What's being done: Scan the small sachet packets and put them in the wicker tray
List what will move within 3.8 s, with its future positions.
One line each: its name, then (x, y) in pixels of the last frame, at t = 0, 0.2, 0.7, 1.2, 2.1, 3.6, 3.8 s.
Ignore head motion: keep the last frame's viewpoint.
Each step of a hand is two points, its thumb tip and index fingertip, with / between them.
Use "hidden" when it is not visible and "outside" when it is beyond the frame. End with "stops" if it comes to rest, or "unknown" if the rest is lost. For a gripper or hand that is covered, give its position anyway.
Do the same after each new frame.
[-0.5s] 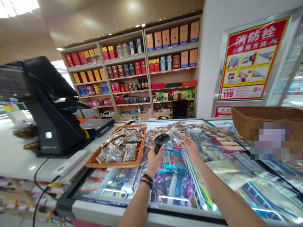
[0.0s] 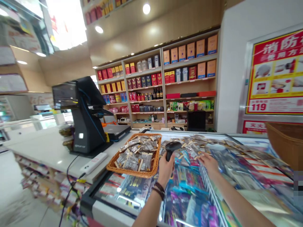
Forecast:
black handheld barcode scanner: (172, 148) (158, 139) (125, 140) (137, 143) (169, 150) (165, 143) (157, 135)
small clear sachet packet: (185, 147) (182, 146) (146, 139) hidden hidden hidden hidden
small clear sachet packet: hidden hidden hidden hidden (182, 150) (185, 147) (181, 143)
left hand: (175, 152)/(172, 159) (161, 142)/(159, 149) (128, 142)/(126, 150) (141, 146)/(138, 154) (173, 154)/(171, 160) (168, 144)/(166, 152) (160, 137)/(158, 145)

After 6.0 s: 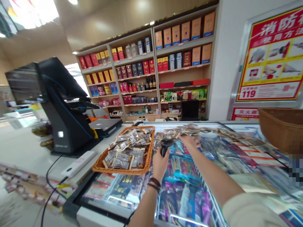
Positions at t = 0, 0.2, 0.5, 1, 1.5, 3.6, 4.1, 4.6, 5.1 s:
black handheld barcode scanner: (166, 144) (164, 144) (164, 144) (171, 145) (173, 145) (162, 142) (165, 143) (168, 144) (171, 145)
left hand: (170, 149)/(167, 151) (167, 148)/(165, 151) (167, 148)/(165, 151) (173, 151)/(171, 155) (174, 153)/(172, 156) (165, 146)/(164, 152) unknown
right hand: (179, 136)/(183, 139) (178, 137)/(182, 140) (182, 142)/(183, 144) (190, 142)/(191, 145) (189, 143)/(187, 144) unknown

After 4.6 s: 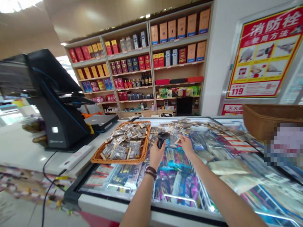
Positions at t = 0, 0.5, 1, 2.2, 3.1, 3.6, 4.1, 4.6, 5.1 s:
black handheld barcode scanner: (162, 137) (165, 137) (172, 141) (136, 125) (141, 129) (170, 137) stops
small clear sachet packet: (176, 134) (177, 132) (179, 132) (159, 124) hidden hidden hidden hidden hidden
left hand: (165, 142)/(163, 145) (167, 143)/(166, 147) (173, 147)/(170, 151) (139, 129)/(138, 134) (143, 133)/(141, 140) (172, 142)/(169, 146) (171, 144)/(169, 146) stops
right hand: (178, 133)/(176, 138) (180, 134)/(179, 137) (182, 133)/(182, 137) (163, 121)/(164, 123) (174, 130)/(174, 131) (231, 135)/(236, 130) unknown

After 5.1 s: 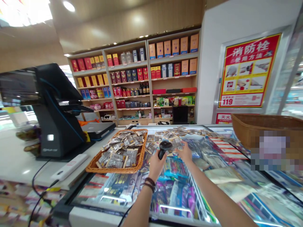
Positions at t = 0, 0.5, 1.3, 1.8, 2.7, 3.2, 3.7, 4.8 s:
black handheld barcode scanner: (165, 147) (165, 145) (167, 147) (149, 135) (118, 139) (139, 135) (163, 146) (161, 145)
small clear sachet packet: (178, 144) (176, 143) (175, 142) (173, 137) hidden hidden hidden hidden
left hand: (166, 153)/(164, 155) (166, 152)/(164, 155) (167, 154)/(166, 155) (150, 140)/(149, 144) (120, 143)/(119, 146) (142, 139)/(139, 145) (164, 149)/(162, 153) (163, 151)/(162, 155)
right hand: (176, 148)/(178, 142) (176, 144)/(177, 146) (174, 144)/(175, 149) (174, 137)/(177, 136) (142, 140)/(139, 140) (169, 135)/(167, 134) (196, 143)/(197, 144) (177, 149)/(177, 144)

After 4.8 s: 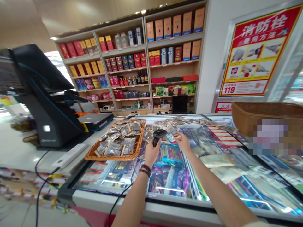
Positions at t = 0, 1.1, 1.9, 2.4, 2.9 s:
black handheld barcode scanner: (159, 134) (114, 122) (133, 124) (154, 133) (155, 133)
left hand: (160, 140)/(159, 143) (116, 126)/(116, 130) (135, 127)/(135, 132) (157, 137)/(155, 140) (156, 137)/(155, 140)

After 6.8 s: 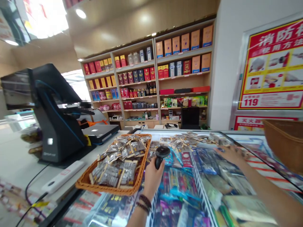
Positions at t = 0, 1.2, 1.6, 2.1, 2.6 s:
black handheld barcode scanner: (162, 153) (163, 157) (162, 155) (166, 158) (154, 147)
left hand: (164, 160)/(162, 161) (165, 163)/(163, 165) (164, 163)/(163, 166) (167, 166)/(166, 169) (157, 152)/(156, 156)

